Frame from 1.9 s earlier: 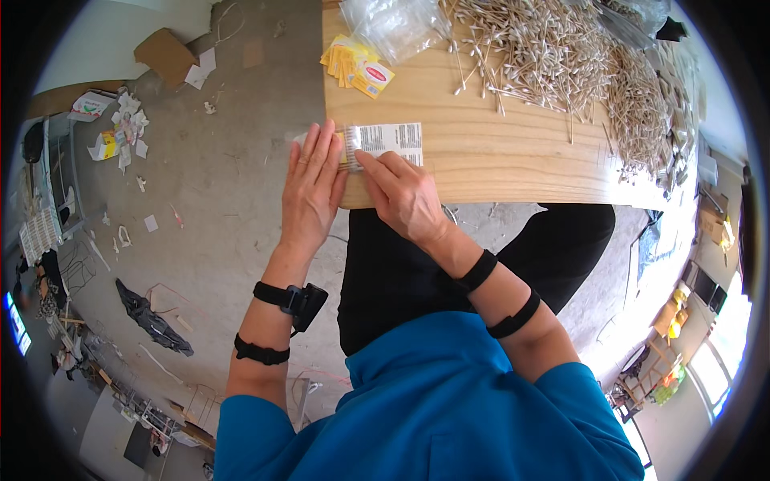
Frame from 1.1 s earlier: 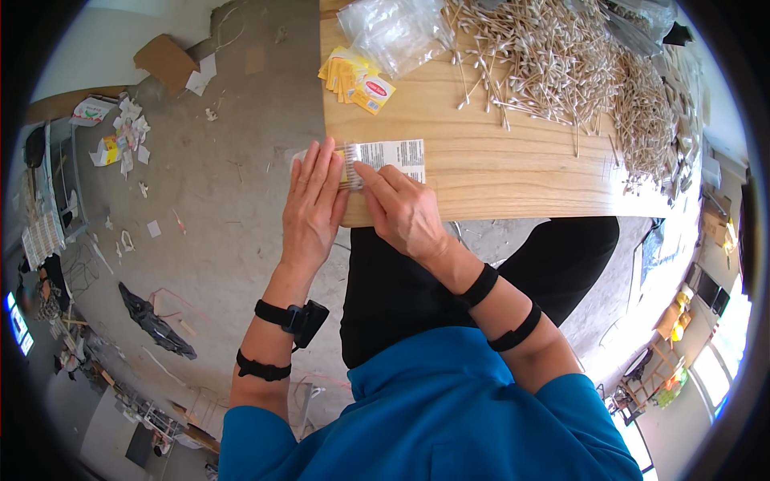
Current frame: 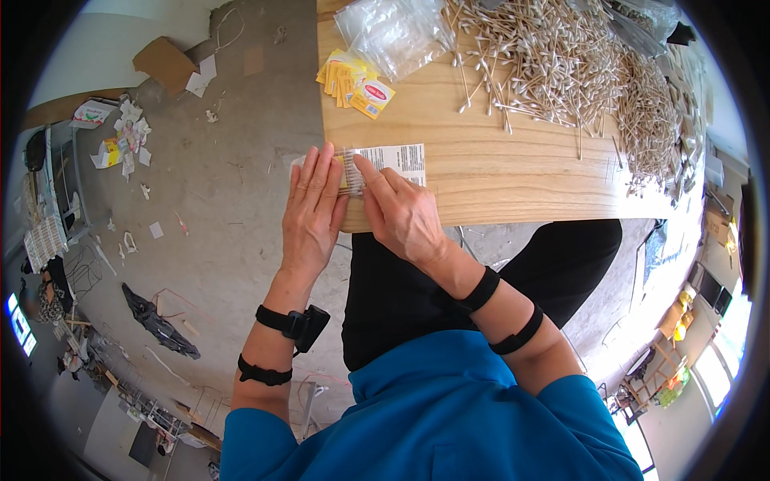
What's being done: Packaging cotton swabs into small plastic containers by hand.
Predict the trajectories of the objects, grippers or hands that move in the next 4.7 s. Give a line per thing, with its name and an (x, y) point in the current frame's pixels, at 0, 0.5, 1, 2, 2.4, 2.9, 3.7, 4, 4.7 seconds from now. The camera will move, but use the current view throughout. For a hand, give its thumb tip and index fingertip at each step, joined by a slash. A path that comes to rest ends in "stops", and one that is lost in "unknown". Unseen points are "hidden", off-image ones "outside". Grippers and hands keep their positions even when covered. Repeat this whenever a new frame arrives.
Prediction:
right hand: (369, 191)/(359, 161) (378, 195)/(373, 185) (365, 188)/(366, 186) stops

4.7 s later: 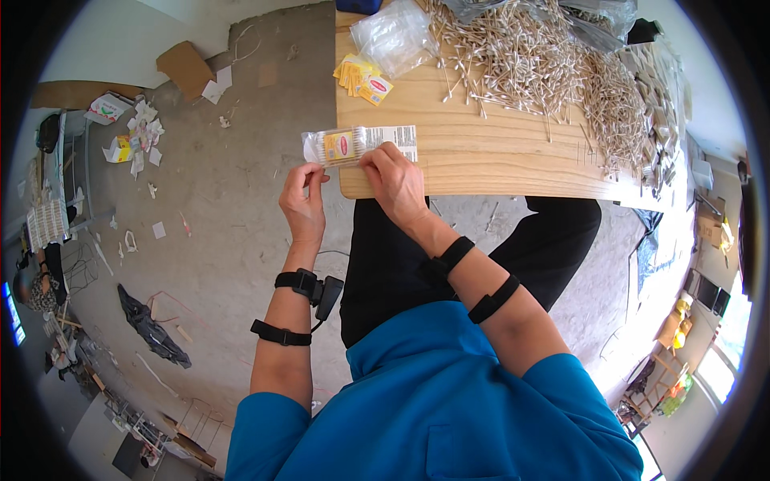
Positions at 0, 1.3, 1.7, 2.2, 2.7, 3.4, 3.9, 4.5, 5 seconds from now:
right hand: (366, 166)/(366, 163) (365, 166)/(367, 165) (364, 167)/(367, 164) (369, 163)/(378, 159) (372, 167)/(379, 163) (374, 154)/(372, 134) (368, 164)/(368, 138) (375, 151)/(374, 129) (372, 138)/(370, 119)

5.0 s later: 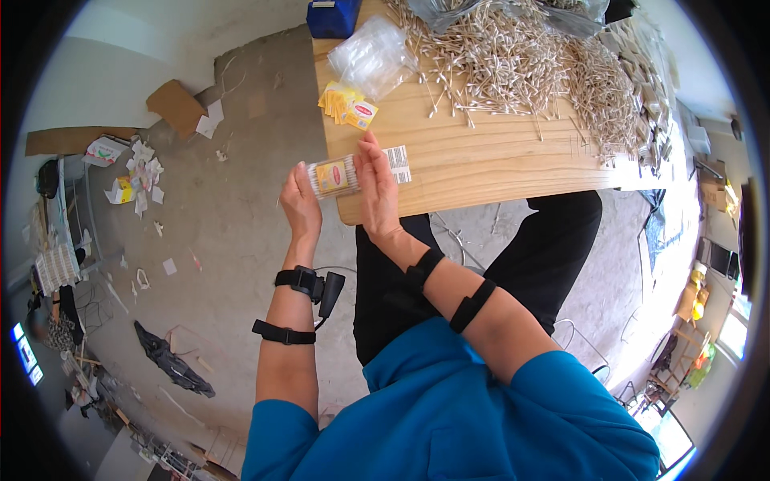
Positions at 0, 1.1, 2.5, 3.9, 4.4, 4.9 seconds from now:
left hand: (298, 165)/(309, 173) (359, 211)/(341, 168) (317, 195)/(314, 189) (310, 193)/(318, 186) (312, 196)/(317, 189) (322, 198)/(321, 187)
right hand: (364, 162)/(359, 144) (363, 192)/(369, 193) (363, 188)/(368, 187) (333, 203)/(322, 165) unknown

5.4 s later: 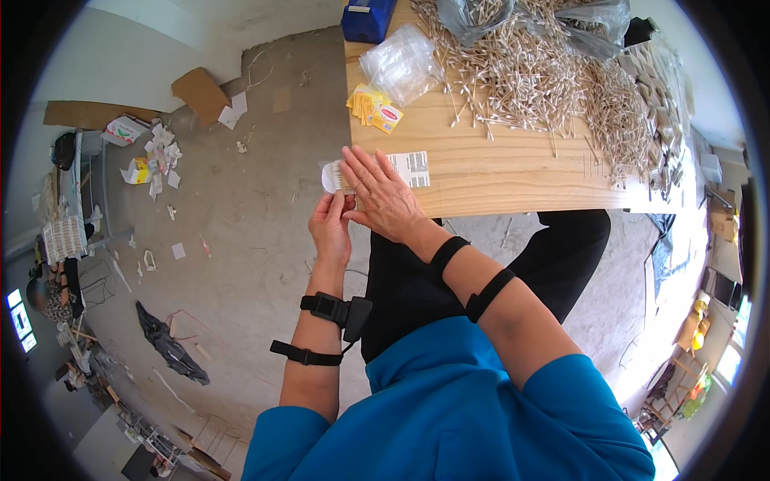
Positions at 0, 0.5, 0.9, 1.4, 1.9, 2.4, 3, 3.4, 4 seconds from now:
small bunch of wooden cotton swabs: hidden hidden hidden hidden hidden hidden hidden (496, 172) (474, 180)
left hand: (340, 192)/(340, 184) (338, 193)/(339, 183) (312, 171)/(325, 167) (326, 166)/(335, 166) (349, 181)/(323, 157) (389, 212)/(368, 156) (468, 179)/(468, 165) (482, 184)/(492, 157) (468, 197)/(475, 183)

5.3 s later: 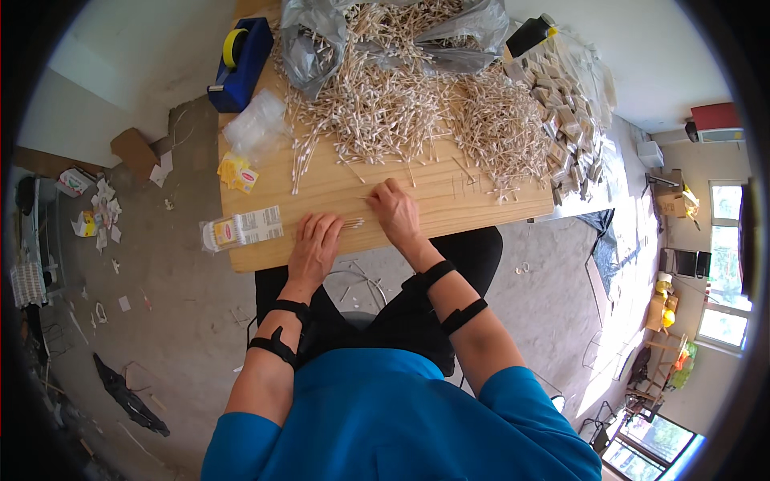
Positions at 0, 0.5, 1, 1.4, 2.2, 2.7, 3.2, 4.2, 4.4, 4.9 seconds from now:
right hand: (368, 198)/(373, 196) (372, 193)/(376, 191) (300, 186)/(318, 181) (354, 193)/(357, 192) (356, 193)/(358, 190) (316, 172)/(329, 174) (363, 188)/(367, 185) (379, 171)/(384, 171) (379, 177)/(384, 177) (358, 198)/(360, 196)

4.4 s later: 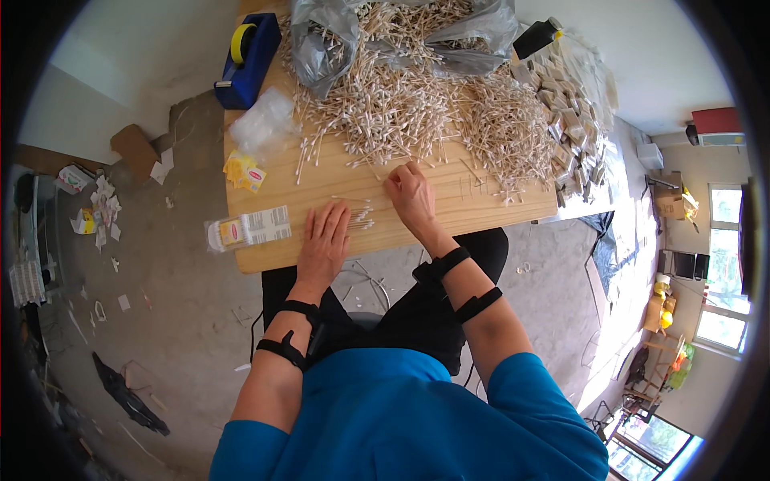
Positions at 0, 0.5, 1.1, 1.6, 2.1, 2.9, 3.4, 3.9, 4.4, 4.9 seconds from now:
small bunch of wooden cotton swabs: (354, 214) (354, 213) (350, 220) (349, 217) (344, 219) (350, 213) (348, 216) (347, 217) (335, 222) (281, 223)
left hand: (344, 238)/(346, 209) (346, 238)/(347, 208) (345, 240)/(342, 206) (347, 235)/(328, 186) (324, 208)/(315, 183) (341, 212)/(337, 182) (355, 240)/(337, 189) (347, 231)/(332, 189) (326, 209)/(319, 183) (266, 213)/(258, 188)
right hand: (388, 178)/(392, 177) (366, 198)/(369, 196) (354, 188)/(355, 186) (374, 205)/(369, 190) (375, 205)/(372, 189) (370, 206)/(365, 188) (397, 201)/(386, 187) (368, 203)/(361, 190) (350, 203)/(342, 191) (315, 212)/(310, 192)

